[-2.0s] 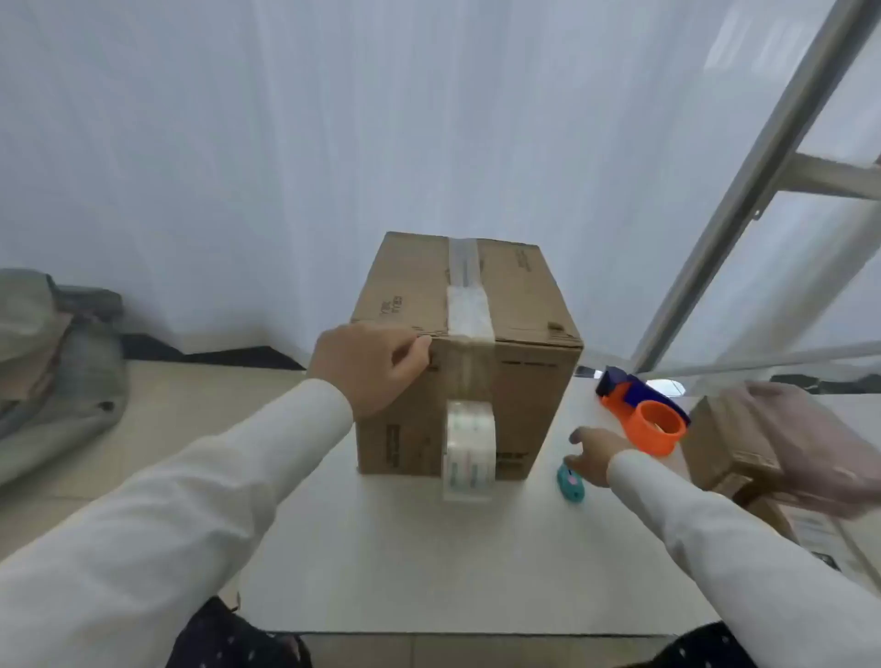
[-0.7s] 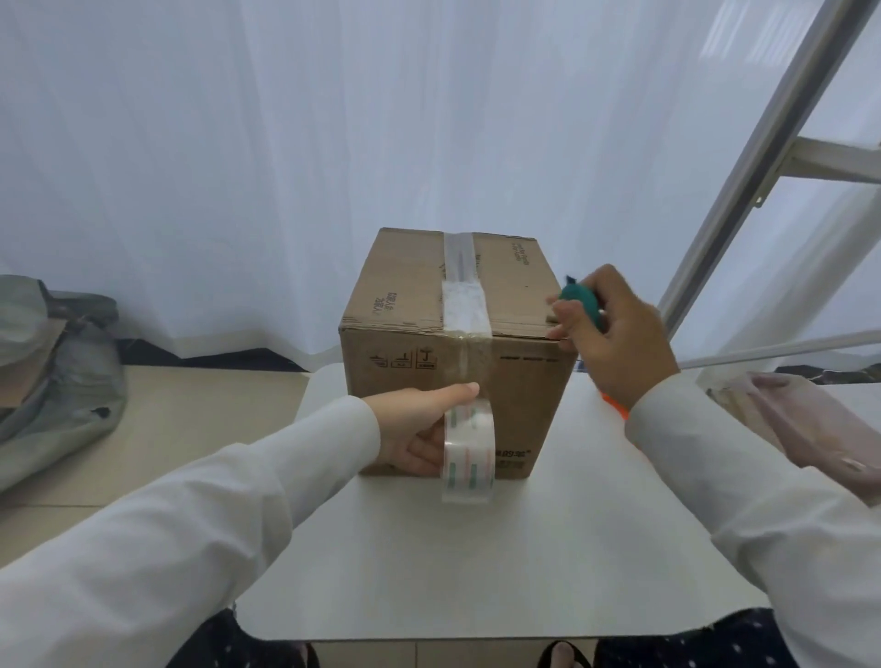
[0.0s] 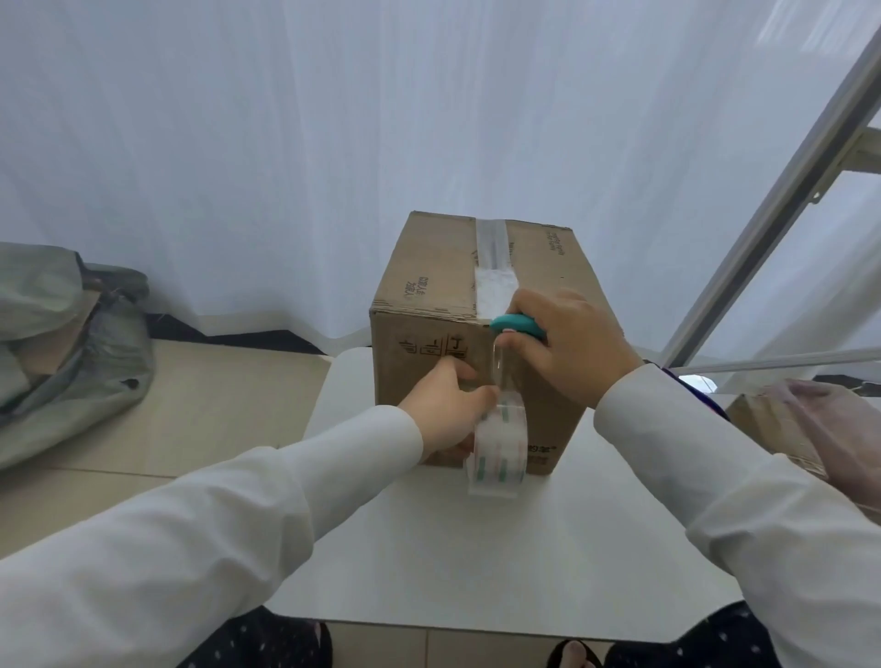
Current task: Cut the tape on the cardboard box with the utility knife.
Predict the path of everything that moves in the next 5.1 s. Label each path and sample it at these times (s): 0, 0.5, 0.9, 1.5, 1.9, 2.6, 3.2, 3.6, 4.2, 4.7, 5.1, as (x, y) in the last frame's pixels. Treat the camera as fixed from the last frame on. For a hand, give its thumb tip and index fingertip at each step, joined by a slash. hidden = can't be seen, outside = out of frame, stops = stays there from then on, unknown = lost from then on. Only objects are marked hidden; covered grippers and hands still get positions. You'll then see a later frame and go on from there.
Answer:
small teal utility knife: (519, 326) (512, 329) (504, 327) (507, 329) (508, 330) (520, 330) (524, 328) (523, 329) (543, 328) (535, 328) (548, 329)
right hand: (495, 332)/(508, 322) (489, 338)/(501, 324) (486, 333)/(496, 318) (494, 330)/(499, 316) (497, 330)/(502, 316) (506, 329)/(510, 316) (507, 329)/(516, 317) (506, 328)/(515, 316) (523, 329)/(530, 322) (514, 326)/(522, 317) (524, 329)/(529, 320)

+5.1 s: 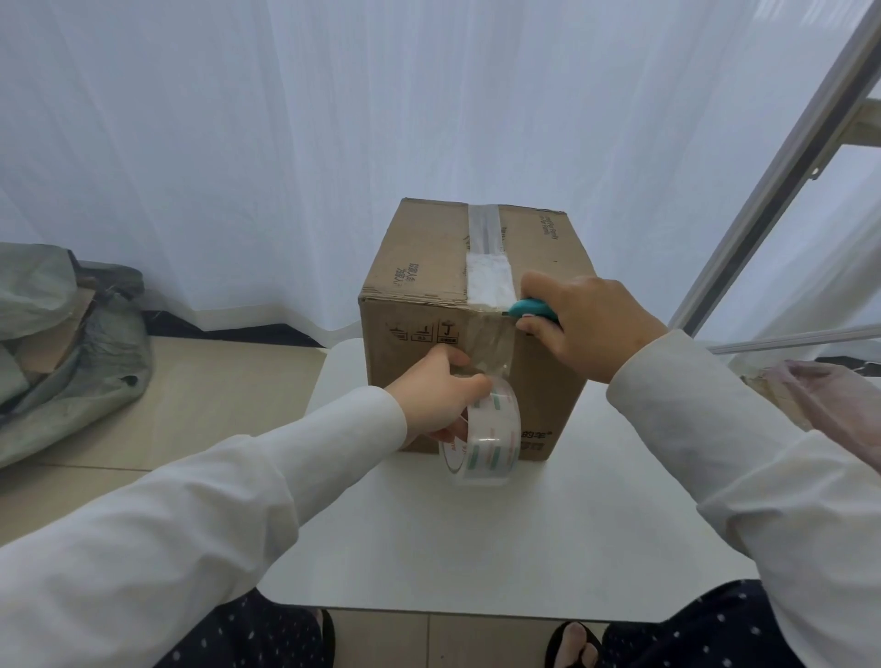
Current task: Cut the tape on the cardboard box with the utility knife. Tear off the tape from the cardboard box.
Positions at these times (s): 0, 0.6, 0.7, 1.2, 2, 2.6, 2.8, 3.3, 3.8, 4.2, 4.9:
roll of clear packing tape: (483, 432) (470, 451) (479, 438) (481, 454) (477, 453) (492, 455) (503, 460) (507, 467) (530, 453) (532, 443) (526, 457)
small teal utility knife: (533, 310) (552, 307) (548, 302) (664, 357) (604, 491) stops
left hand: (490, 376)/(472, 359) (491, 385)/(470, 361) (493, 381)/(472, 357) (495, 400)/(468, 374) (490, 401)/(480, 403) (492, 402)/(496, 396) (502, 404)/(508, 402) (511, 404)/(525, 392) (530, 404)/(530, 366) (480, 360)/(515, 376) (515, 398)/(521, 393)
right hand: (514, 313)/(519, 304) (531, 310)/(543, 301) (525, 307)/(538, 298) (639, 359)/(651, 365) (619, 355)/(621, 359) (523, 352)/(520, 307) (529, 345)/(521, 304) (536, 343)/(538, 348) (536, 401)/(527, 393) (554, 357)/(527, 394) (542, 367)/(521, 375)

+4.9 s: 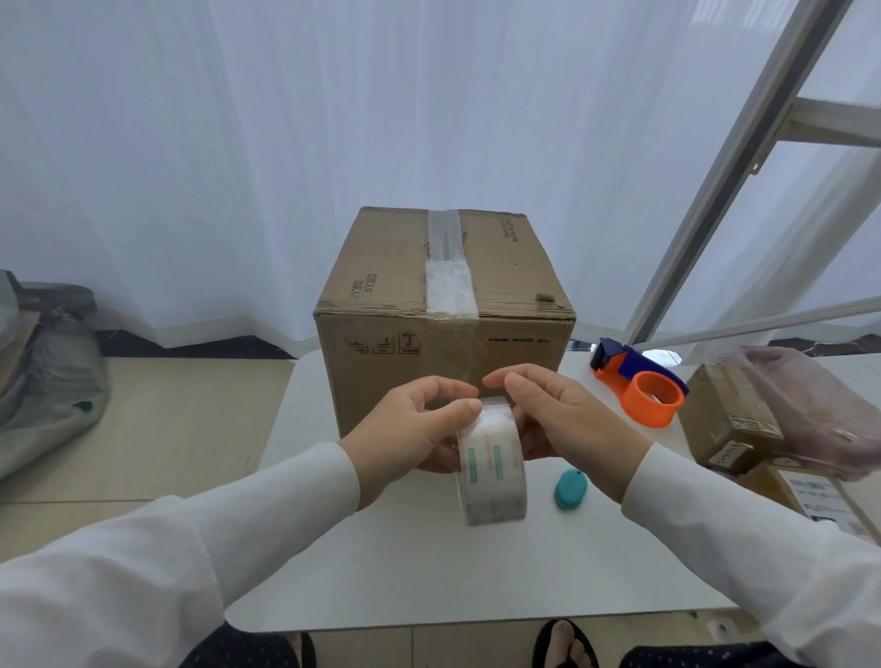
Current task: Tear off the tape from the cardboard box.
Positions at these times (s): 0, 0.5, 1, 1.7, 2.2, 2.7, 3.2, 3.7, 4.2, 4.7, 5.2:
roll of clear packing tape: (491, 461) (490, 460) (489, 457) (491, 457) (496, 444) (488, 454) (490, 441) (491, 437) (487, 438) (482, 445) (480, 447)
left hand: (478, 402)/(484, 397) (462, 361)/(488, 395) (480, 398)/(489, 393) (472, 384)/(493, 393) (467, 375)/(488, 376) (472, 379)/(487, 379) (467, 377)/(485, 368) (448, 356)/(482, 367) (477, 389)/(472, 347) (473, 393)/(481, 382) (476, 399)/(489, 390)
right hand: (503, 370)/(482, 380) (485, 388)/(482, 378) (491, 377)/(478, 393) (494, 379)/(478, 382) (509, 368)/(481, 375) (499, 377)/(482, 375) (503, 367)/(488, 363) (512, 364)/(493, 356) (502, 382)/(498, 377) (499, 374)/(496, 377) (495, 369)/(481, 388)

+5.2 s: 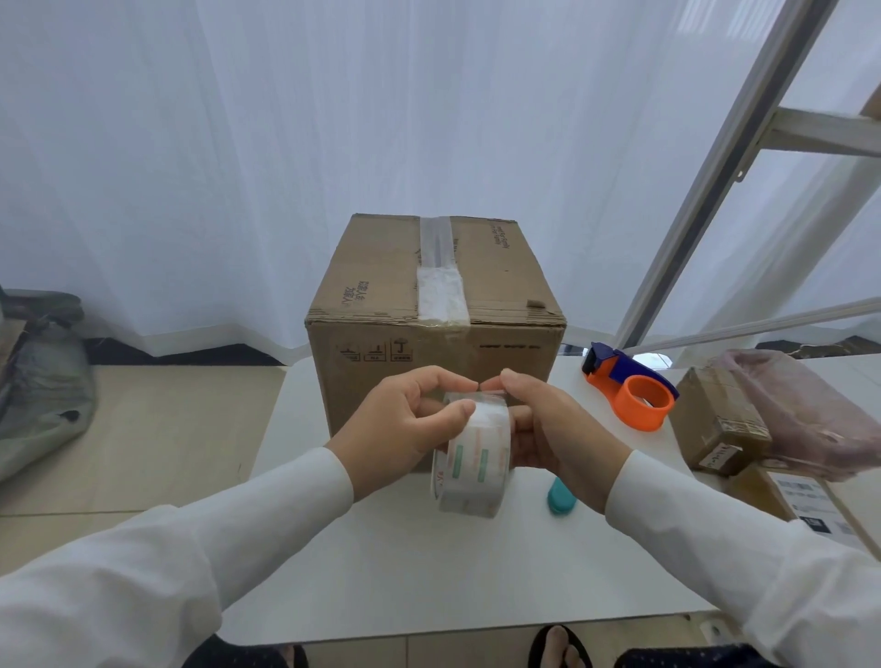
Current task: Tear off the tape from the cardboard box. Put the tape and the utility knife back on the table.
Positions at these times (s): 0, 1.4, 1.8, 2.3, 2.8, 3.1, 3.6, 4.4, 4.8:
roll of clear packing tape: (472, 455) (490, 443) (602, 463) (578, 429) (580, 440) stops
small teal utility knife: (562, 496) (562, 496) (562, 496) (562, 496) (550, 503) (581, 473) (642, 483) (638, 473) (642, 480)
left hand: (468, 406)/(480, 398) (483, 426)/(472, 366) (523, 455)/(516, 403) (500, 465)/(508, 437) (500, 466)/(510, 449) (506, 470)/(514, 462) (499, 476)/(505, 469) (493, 475)/(499, 470) (484, 455)/(493, 456)
right hand: (487, 376)/(473, 395) (506, 423)/(496, 386) (604, 457)/(587, 411) (566, 465)/(544, 420) (578, 521)/(567, 512) (579, 467)/(566, 451) (646, 466)/(648, 449) (639, 487)/(635, 473) (671, 354)/(671, 345)

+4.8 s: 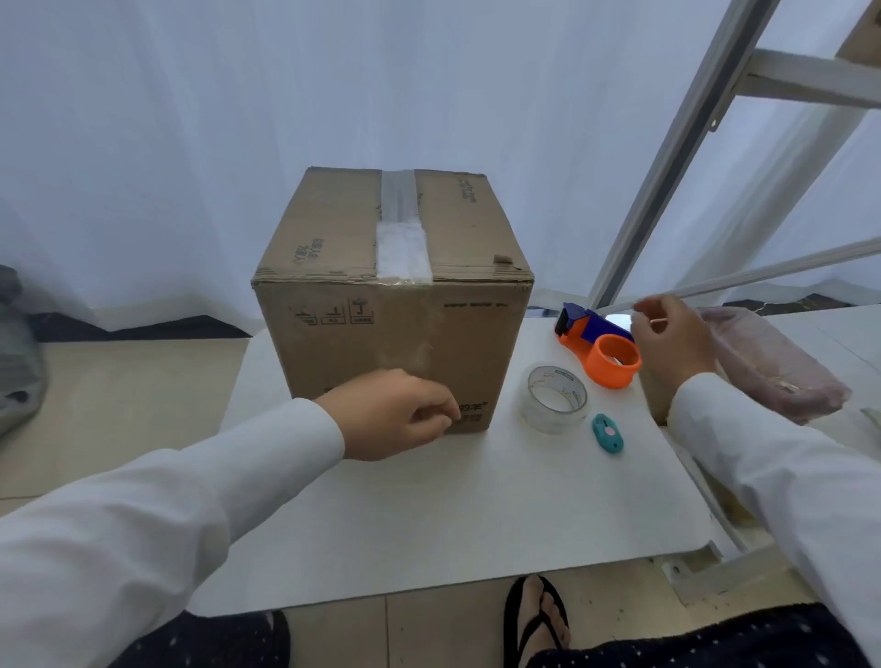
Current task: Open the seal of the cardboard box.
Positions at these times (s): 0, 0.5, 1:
left hand: (450, 416)/(460, 417) (332, 286)/(333, 274) (322, 273)/(325, 282)
right hand: (640, 309)/(640, 300) (406, 263)/(414, 243) (398, 293)/(387, 272)

